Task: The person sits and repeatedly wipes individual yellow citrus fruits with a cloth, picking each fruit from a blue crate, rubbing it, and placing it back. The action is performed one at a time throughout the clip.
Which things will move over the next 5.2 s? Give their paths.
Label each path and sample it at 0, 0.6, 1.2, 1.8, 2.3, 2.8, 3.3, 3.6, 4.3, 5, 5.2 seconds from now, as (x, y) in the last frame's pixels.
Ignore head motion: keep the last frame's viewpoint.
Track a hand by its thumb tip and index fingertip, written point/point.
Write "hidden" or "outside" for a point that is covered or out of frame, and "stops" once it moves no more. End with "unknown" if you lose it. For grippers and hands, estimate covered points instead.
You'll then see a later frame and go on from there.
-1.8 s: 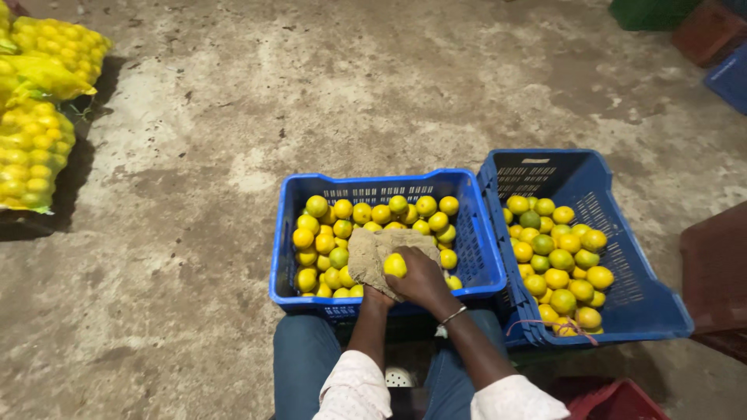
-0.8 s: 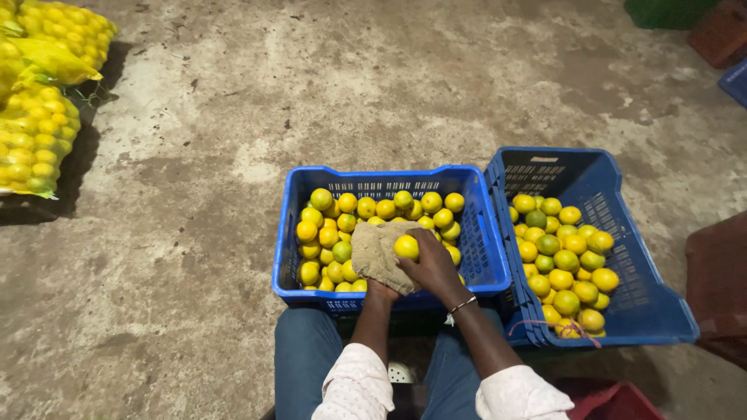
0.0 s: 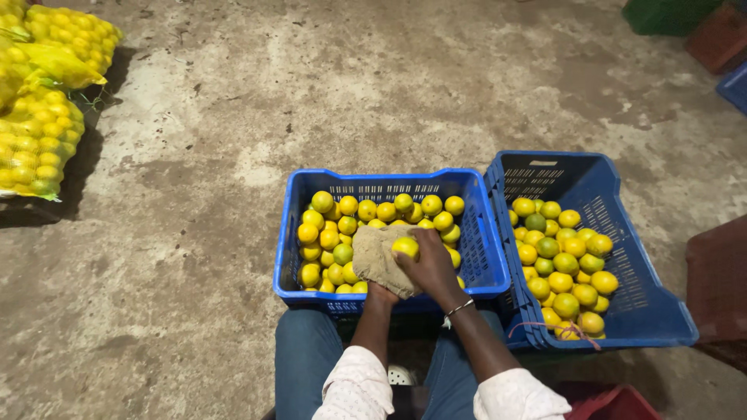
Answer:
yellow citrus fruit: (405, 249) (397, 261) (403, 251) (404, 255) (410, 252) (403, 262) (402, 257) (396, 260) (401, 261) (402, 261) (408, 248)
right hand: (397, 257)/(410, 233) (391, 270)/(402, 247) (393, 260)/(406, 235) (395, 273)/(402, 245) (401, 265)/(413, 239) (394, 271)/(404, 247) (393, 273)/(402, 247) (390, 272)/(401, 248) (394, 272)/(405, 249) (396, 265)/(407, 246) (400, 253)/(412, 237)

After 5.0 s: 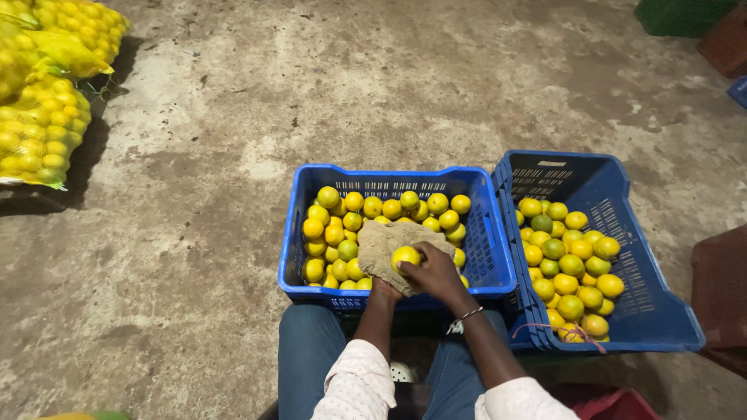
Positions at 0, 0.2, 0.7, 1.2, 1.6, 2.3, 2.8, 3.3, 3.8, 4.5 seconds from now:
right hand: (400, 263)/(411, 244) (404, 251)/(417, 235) (396, 264)/(407, 240) (394, 266)/(408, 247) (397, 257)/(417, 242) (396, 264)/(409, 246) (399, 258)/(411, 236) (404, 250)/(417, 226) (403, 251)/(412, 233) (394, 267)/(405, 245)

